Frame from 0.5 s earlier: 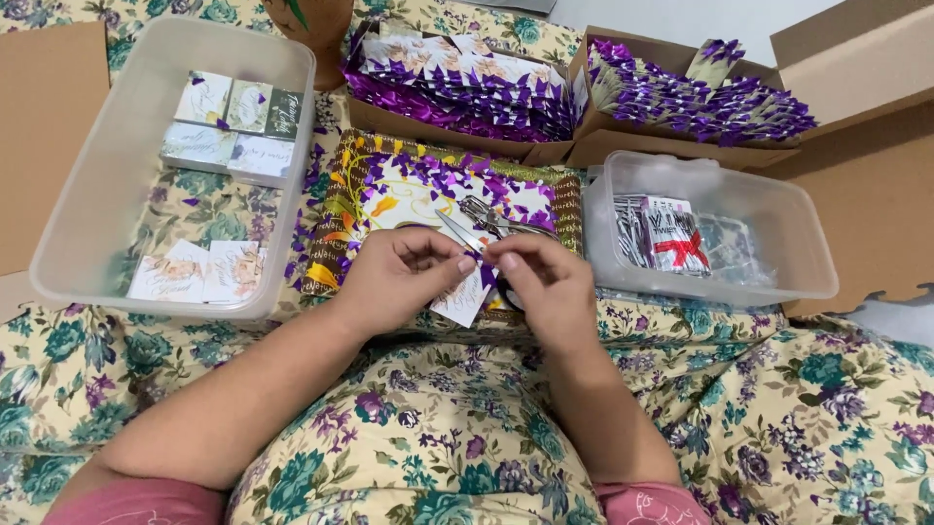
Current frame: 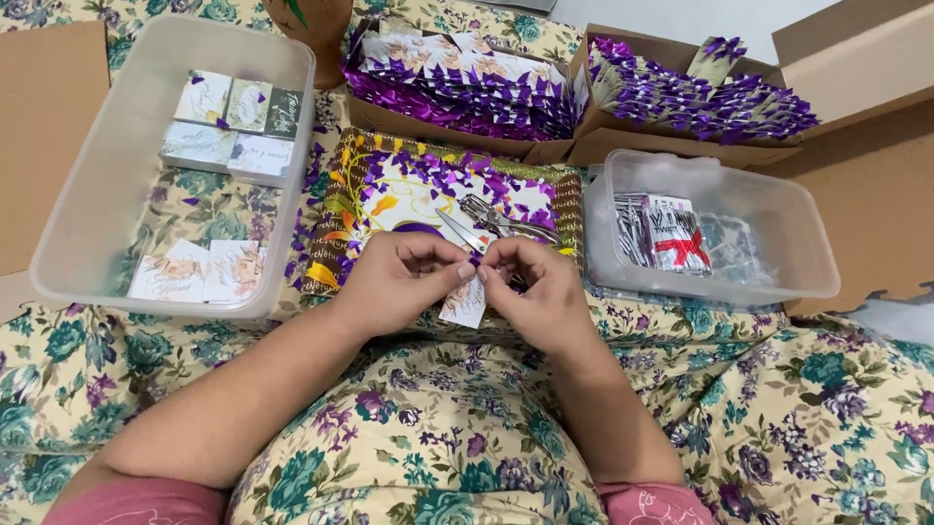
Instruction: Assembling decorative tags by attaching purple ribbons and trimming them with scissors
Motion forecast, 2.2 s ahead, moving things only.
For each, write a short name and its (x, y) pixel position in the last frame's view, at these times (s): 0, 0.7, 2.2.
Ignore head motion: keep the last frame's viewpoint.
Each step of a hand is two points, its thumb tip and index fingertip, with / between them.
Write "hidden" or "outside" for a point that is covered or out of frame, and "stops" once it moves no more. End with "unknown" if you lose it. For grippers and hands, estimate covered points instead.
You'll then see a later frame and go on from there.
left hand: (463, 274)/(469, 267) (467, 274)/(472, 267) (458, 276)/(465, 214)
right hand: (479, 277)/(483, 272) (491, 272)/(482, 273) (527, 255)/(493, 248)

